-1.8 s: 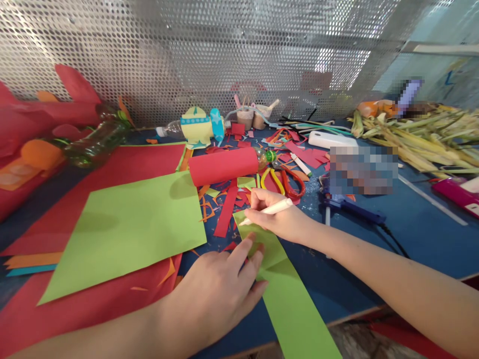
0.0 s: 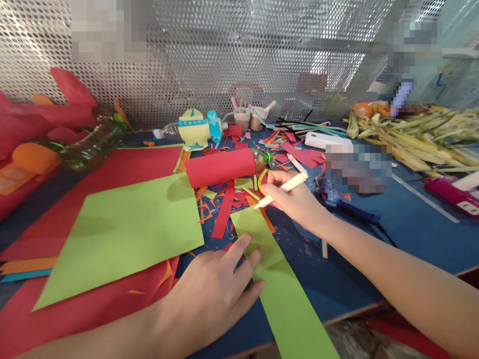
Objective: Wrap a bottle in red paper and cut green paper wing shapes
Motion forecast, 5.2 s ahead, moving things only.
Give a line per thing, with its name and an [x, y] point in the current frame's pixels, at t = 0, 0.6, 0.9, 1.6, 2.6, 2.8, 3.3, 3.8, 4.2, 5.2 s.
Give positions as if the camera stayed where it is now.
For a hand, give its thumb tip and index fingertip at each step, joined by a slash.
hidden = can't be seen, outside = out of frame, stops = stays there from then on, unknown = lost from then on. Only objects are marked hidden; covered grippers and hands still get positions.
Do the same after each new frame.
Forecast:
green paper strip: [283, 289] [270, 290] [272, 290] [234, 221] [261, 242] [275, 272] [274, 293] [272, 290] stops
white marker pen: [281, 190] [280, 193] [274, 212] [295, 173] [281, 201] [285, 214] [266, 208] [262, 207] [261, 210] [269, 201]
left hand: [260, 277]/[259, 254] [252, 263]/[249, 246] [268, 307]/[262, 284] [229, 216]/[218, 195] [217, 220]/[230, 204] [226, 244]/[241, 228] [231, 271]/[247, 262] [224, 273]/[253, 252] stops
right hand: [260, 186]/[275, 196] [250, 208]/[265, 203] [258, 219]/[256, 212] [272, 178]/[274, 167] [259, 221]/[262, 206] [259, 240]/[265, 218] [243, 212]/[250, 209] [241, 212]/[252, 213] [240, 216]/[252, 217] [251, 203]/[263, 206]

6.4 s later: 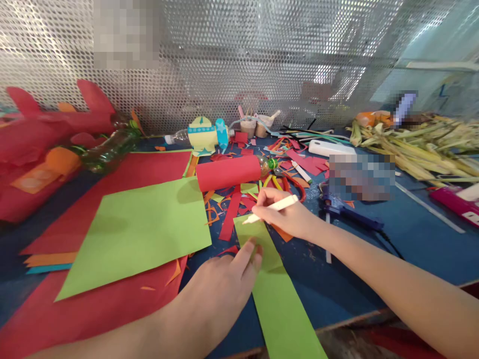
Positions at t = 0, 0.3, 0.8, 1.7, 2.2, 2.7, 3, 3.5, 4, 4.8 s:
white marker pen: [272, 208] [268, 215] [268, 217] [278, 203] [277, 200] [268, 214] [267, 216] [275, 207] [279, 204] [287, 190]
left hand: [230, 275]/[257, 254] [229, 275]/[257, 254] [229, 275]/[256, 254] [230, 276]/[259, 255] [230, 276]/[260, 255] [230, 274]/[256, 254] [230, 275]/[257, 255] [230, 275]/[257, 255] [229, 278]/[258, 258] [245, 264]/[262, 265]
right hand: [252, 210]/[263, 214] [247, 219]/[258, 220] [247, 222]/[257, 223] [264, 205]/[277, 209] [262, 199]/[272, 204] [249, 218]/[258, 221] [249, 221]/[258, 223] [260, 208]/[270, 213] [265, 206]/[277, 211] [269, 188]/[279, 196]

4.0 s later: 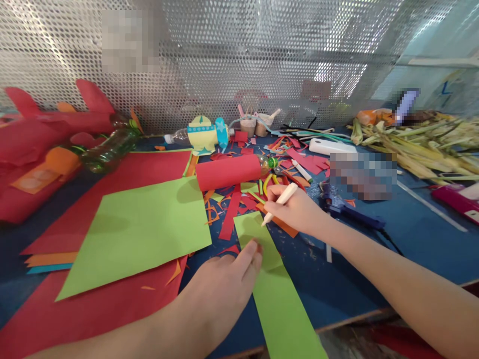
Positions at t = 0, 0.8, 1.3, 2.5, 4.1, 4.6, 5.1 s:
green paper strip: [278, 291] [277, 290] [275, 291] [275, 291] [261, 262] [217, 248] [196, 258]
white marker pen: [279, 203] [287, 189] [277, 209] [278, 205] hidden [311, 193] [311, 193]
yellow and red handled scissors: [277, 181] [277, 181] [277, 181] [277, 181] [285, 168] [279, 189] [268, 233]
left hand: [229, 277]/[258, 257] [245, 264]/[262, 264] [210, 195]/[226, 212] [236, 217]/[236, 198] [231, 207]/[226, 210] [209, 178]/[207, 186] [184, 168]/[188, 172]
right hand: [265, 205]/[277, 210] [270, 187]/[280, 196] [262, 204]/[272, 208] [263, 194]/[267, 203] [271, 168]/[286, 174] unknown

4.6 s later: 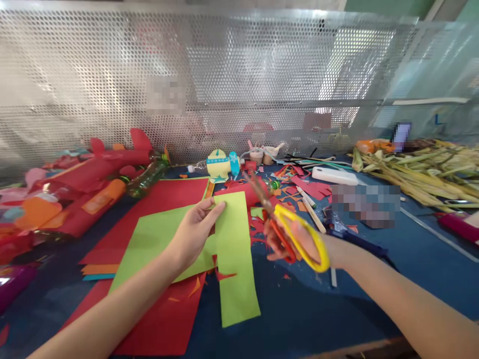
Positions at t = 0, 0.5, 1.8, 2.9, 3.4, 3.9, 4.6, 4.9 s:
green paper strip: [236, 259] [224, 263] [222, 268] [242, 265] [230, 250] [207, 259] [212, 267] [210, 267]
yellow and red handled scissors: [284, 214] [275, 249] [270, 251] [265, 251] [271, 242] [268, 251] [272, 250] [272, 250]
left hand: [230, 204]/[227, 210] [215, 198]/[215, 200] [235, 217]/[212, 202] [236, 214]/[218, 208] [225, 205]/[230, 205] [224, 202]/[226, 207] [234, 212]/[234, 222] [234, 212]/[233, 224]

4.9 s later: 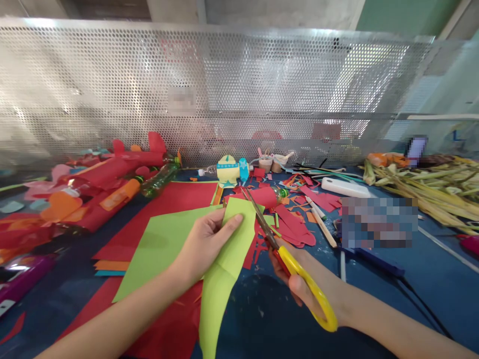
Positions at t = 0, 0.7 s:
green paper strip: [223, 271] [215, 258]
left hand: [248, 218]/[245, 230] [243, 215]/[242, 220]
right hand: [291, 281]/[280, 277] [287, 273]/[287, 271]

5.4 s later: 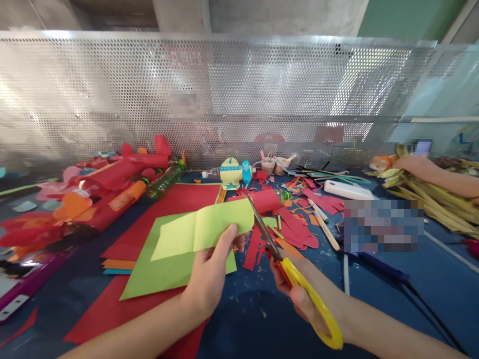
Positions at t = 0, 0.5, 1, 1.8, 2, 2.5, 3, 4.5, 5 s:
green paper strip: [204, 227] [214, 215] [191, 202] [215, 205] [218, 204] [220, 204] [222, 205] [228, 209] [233, 212]
left hand: [233, 225]/[239, 237] [233, 217]/[232, 211] [228, 211]/[229, 203] [222, 204]/[222, 198] [222, 203]/[225, 200] [230, 211]/[232, 210] [229, 210]/[231, 205] [233, 211]/[229, 200] [239, 217]/[236, 204]
right hand: [292, 296]/[274, 286] [288, 285]/[281, 286] unknown

